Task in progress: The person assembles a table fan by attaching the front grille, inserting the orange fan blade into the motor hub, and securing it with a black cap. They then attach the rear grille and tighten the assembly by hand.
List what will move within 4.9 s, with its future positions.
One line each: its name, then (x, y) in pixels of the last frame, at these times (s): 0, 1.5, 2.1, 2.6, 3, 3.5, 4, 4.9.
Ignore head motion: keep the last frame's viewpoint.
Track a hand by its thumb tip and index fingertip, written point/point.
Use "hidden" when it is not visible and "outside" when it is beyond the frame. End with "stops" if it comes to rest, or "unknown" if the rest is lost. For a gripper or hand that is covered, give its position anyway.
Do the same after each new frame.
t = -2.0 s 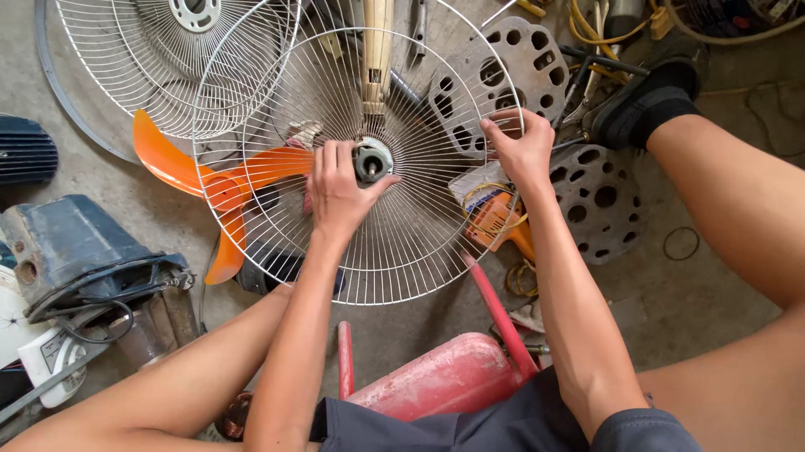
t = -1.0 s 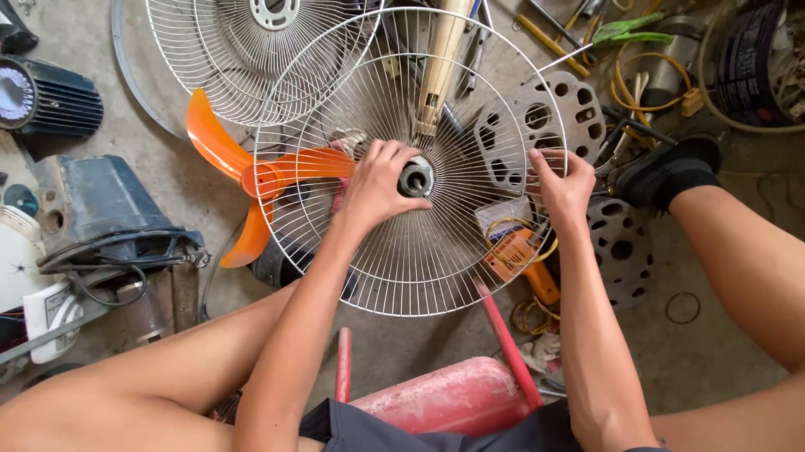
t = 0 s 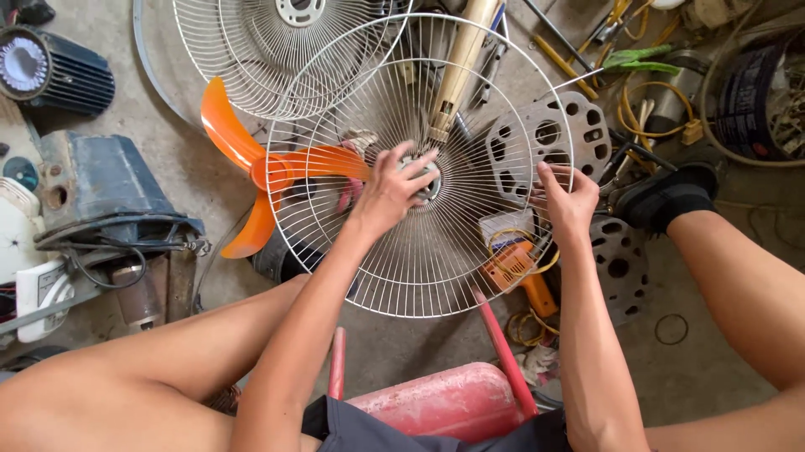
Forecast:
left hand: (422, 201)/(436, 170) (284, 142)/(288, 153) (284, 143)/(289, 153) (283, 148)/(290, 160) (284, 162)/(292, 173) (274, 158)/(280, 168) stops
right hand: (541, 165)/(542, 167) (548, 170)/(537, 180) (548, 173)/(538, 183) (546, 171)/(540, 178) (545, 163)/(538, 174) (536, 155)/(531, 166) (528, 153)/(524, 163) (532, 149)/(530, 160)

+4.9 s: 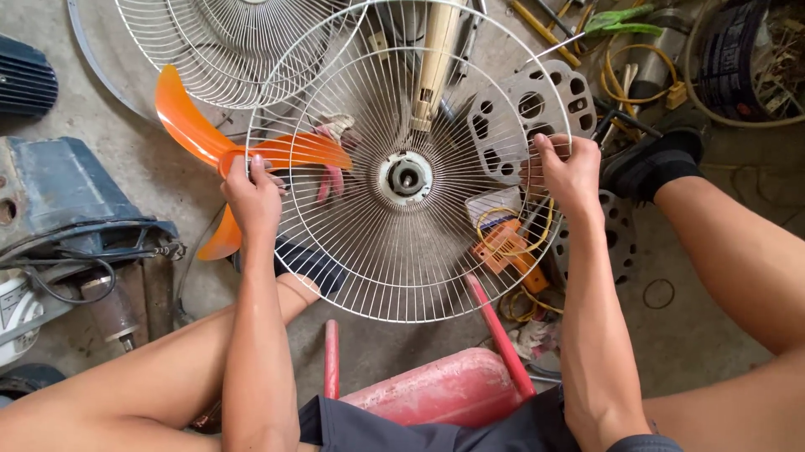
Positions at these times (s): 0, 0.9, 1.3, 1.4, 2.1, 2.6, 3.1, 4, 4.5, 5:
white wire fan grille with wide open hub ring: (405, 178) (407, 181) (406, 179) (408, 180) (412, 178) (410, 179) (414, 178) (419, 177) (420, 181) (422, 183)
black plastic ring cap: (405, 178) (405, 178) (405, 178) (405, 178) (408, 175) (415, 177) (421, 179) (426, 176) (442, 179) (442, 178)
left hand: (259, 158)/(266, 168) (266, 155)/(271, 167) (265, 150)/(261, 159) (307, 144)/(281, 137) (418, 188)/(392, 170) (414, 192)/(416, 153) (401, 186)/(423, 164) (411, 189)/(412, 166) (431, 200)/(421, 162) (424, 165)/(405, 167)
right hand: (537, 134)/(534, 146) (534, 146)/(532, 153) (530, 147)/(528, 158) (532, 147)/(529, 158) (536, 149)/(531, 161) (534, 147)/(531, 158) (538, 149)/(535, 162) (542, 150)/(537, 163) stops

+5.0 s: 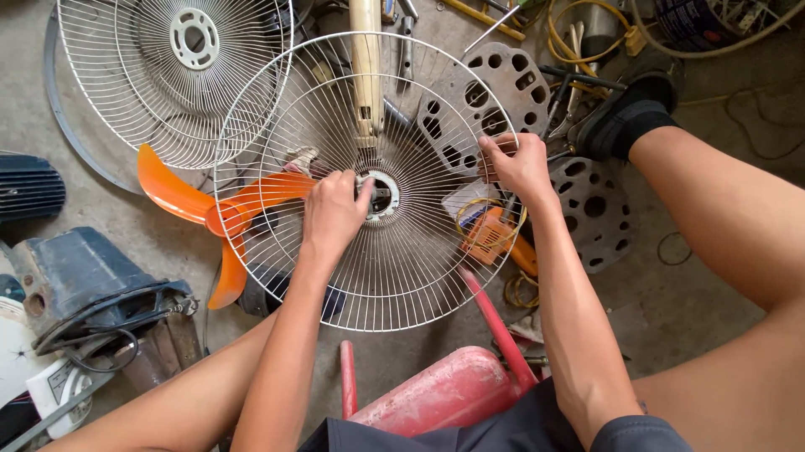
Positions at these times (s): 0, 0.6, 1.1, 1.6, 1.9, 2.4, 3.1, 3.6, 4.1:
white wire fan grille with wide open hub ring: (375, 196) (372, 197) (326, 193) (248, 155) (192, 130) (143, 135) (47, 183) (78, 218) (120, 166)
white wire fan grille with slotted hub plate: (194, 38) (194, 38) (194, 38) (194, 38) (194, 38) (194, 38) (229, 48) (288, 42) (355, 129)
black plastic ring cap: (366, 192) (302, 196) (158, 114) stops
left hand: (368, 180)/(354, 186) (324, 217)/(284, 183) (158, 168)/(114, 153) (196, 205)/(145, 185) (79, 248)/(12, 287) (97, 283)/(118, 258) (62, 326)/(83, 298) (130, 329)/(151, 299) (121, 260)/(145, 238)
right hand: (481, 139)/(484, 150) (477, 130)/(478, 143) (435, 99)/(437, 115) (321, 70)/(335, 87) (265, 56)/(286, 77) (280, 21)/(305, 28) (335, 94)/(333, 76) (453, 124)/(440, 89) (535, 164)/(507, 142)

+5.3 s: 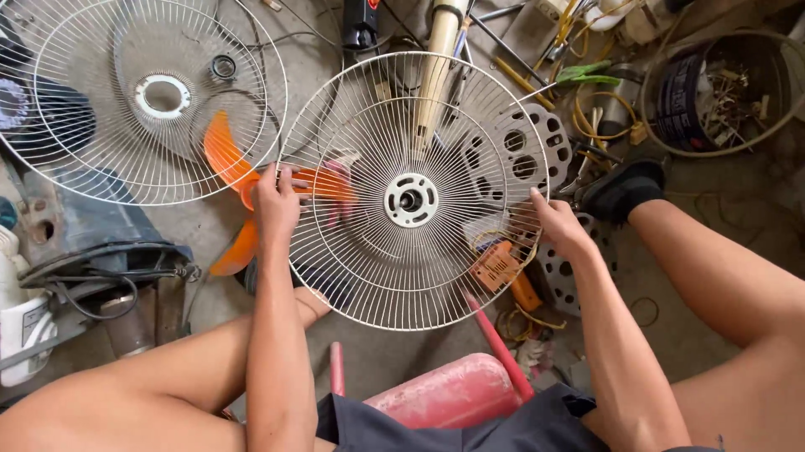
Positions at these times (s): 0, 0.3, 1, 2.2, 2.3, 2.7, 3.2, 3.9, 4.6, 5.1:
white wire fan grille with slotted hub plate: (410, 200) (408, 195) (407, 191) (407, 178) (406, 182) (403, 194) (415, 207) (406, 200) stops
black plastic ring cap: (223, 68) (223, 68) (223, 68) (235, 73) (236, 74) (251, 54) (352, 137) (394, 196) (402, 201) (405, 202)
left hand: (288, 167)/(297, 170) (286, 170)/(296, 172) (286, 167)/(290, 173) (250, 95)/(228, 56) (247, 89)/(225, 57) (266, 63)/(236, 27) (368, 146)/(352, 117) (386, 180)/(389, 184) (410, 213)/(397, 184) (400, 219)/(414, 188)
right hand: (533, 191)/(528, 210) (521, 189)/(525, 198) (513, 183)/(512, 187) (512, 183)/(516, 143) (505, 185)/(505, 146) (473, 187)/(458, 148) (431, 215)/(453, 163) (409, 238)/(420, 173) stops

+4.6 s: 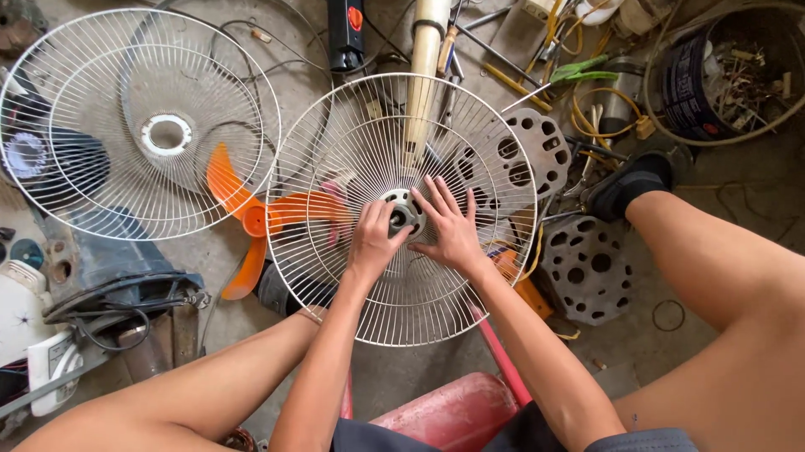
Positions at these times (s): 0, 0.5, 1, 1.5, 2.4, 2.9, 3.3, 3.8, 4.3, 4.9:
left hand: (410, 230)/(394, 203) (402, 235)/(411, 204) (410, 231)/(395, 206) (419, 232)/(394, 205) (407, 232)/(412, 205) (413, 239)/(418, 213) (407, 235)/(400, 203) (403, 232)/(399, 204) (401, 229)/(390, 213) (414, 241)/(393, 215)

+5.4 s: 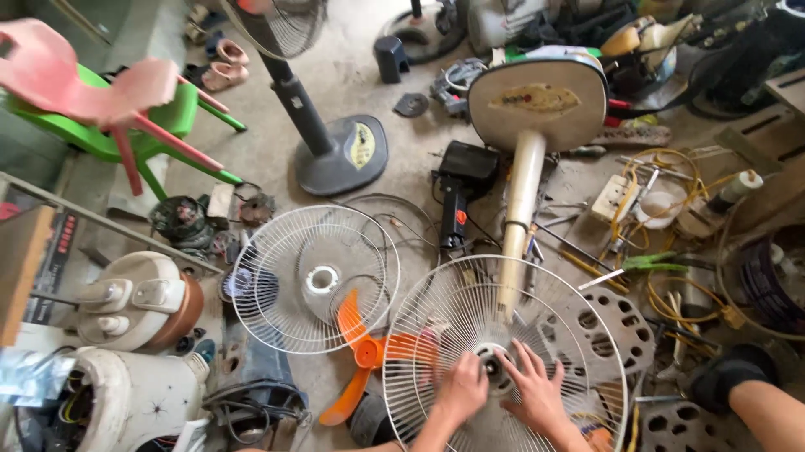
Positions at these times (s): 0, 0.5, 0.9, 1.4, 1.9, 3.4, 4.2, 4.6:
white wire fan grille with slotted hub plate: (492, 368) (501, 368) (503, 366) (505, 380) (511, 381) (492, 366) stops
black plastic ring cap: (491, 367) (502, 372) (500, 371) (505, 380) (511, 380) (491, 367) stops
left hand: (484, 372)/(479, 365) (497, 367)/(496, 352) (497, 375)/(498, 351) (476, 364)/(477, 362) (497, 392)/(497, 368) (466, 355)/(452, 347) (491, 391)/(481, 354) (497, 388)/(484, 358)
right hand: (502, 409)/(493, 345) (522, 367)/(521, 354) (515, 369)/(508, 349) (521, 413)/(522, 387) (509, 403)/(523, 364) (511, 400)/(508, 375) (495, 398)/(489, 346) (506, 390)/(506, 373)

